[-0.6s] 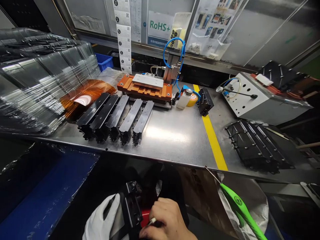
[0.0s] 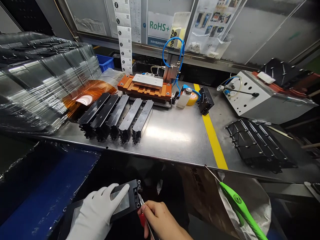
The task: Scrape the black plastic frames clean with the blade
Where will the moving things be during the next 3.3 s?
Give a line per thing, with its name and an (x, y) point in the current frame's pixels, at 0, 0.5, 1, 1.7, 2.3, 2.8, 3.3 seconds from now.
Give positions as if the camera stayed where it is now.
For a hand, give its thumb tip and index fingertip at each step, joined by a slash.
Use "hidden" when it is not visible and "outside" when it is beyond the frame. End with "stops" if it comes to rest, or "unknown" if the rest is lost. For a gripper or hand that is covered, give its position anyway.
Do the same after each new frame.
metal craft knife: (143, 204) (149, 212) (155, 193) (154, 191) (153, 194) (145, 212) (147, 208)
left hand: (99, 204)/(125, 184) (101, 203)/(127, 184) (100, 204)/(127, 185) (95, 207)/(129, 187) (94, 215)/(130, 193) (99, 209)/(128, 187) (101, 207)/(128, 185)
right hand: (141, 202)/(137, 216) (147, 193)/(135, 209) (150, 196)/(145, 186) (148, 196)/(144, 185) (147, 200)/(143, 189) (142, 202)/(140, 221) (143, 201)/(142, 220)

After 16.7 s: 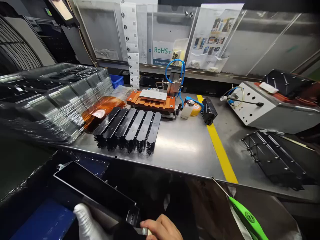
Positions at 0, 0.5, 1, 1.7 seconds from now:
metal craft knife: hidden hidden (164, 204) (141, 224)
black plastic frame: hidden hidden (73, 203) (117, 197)

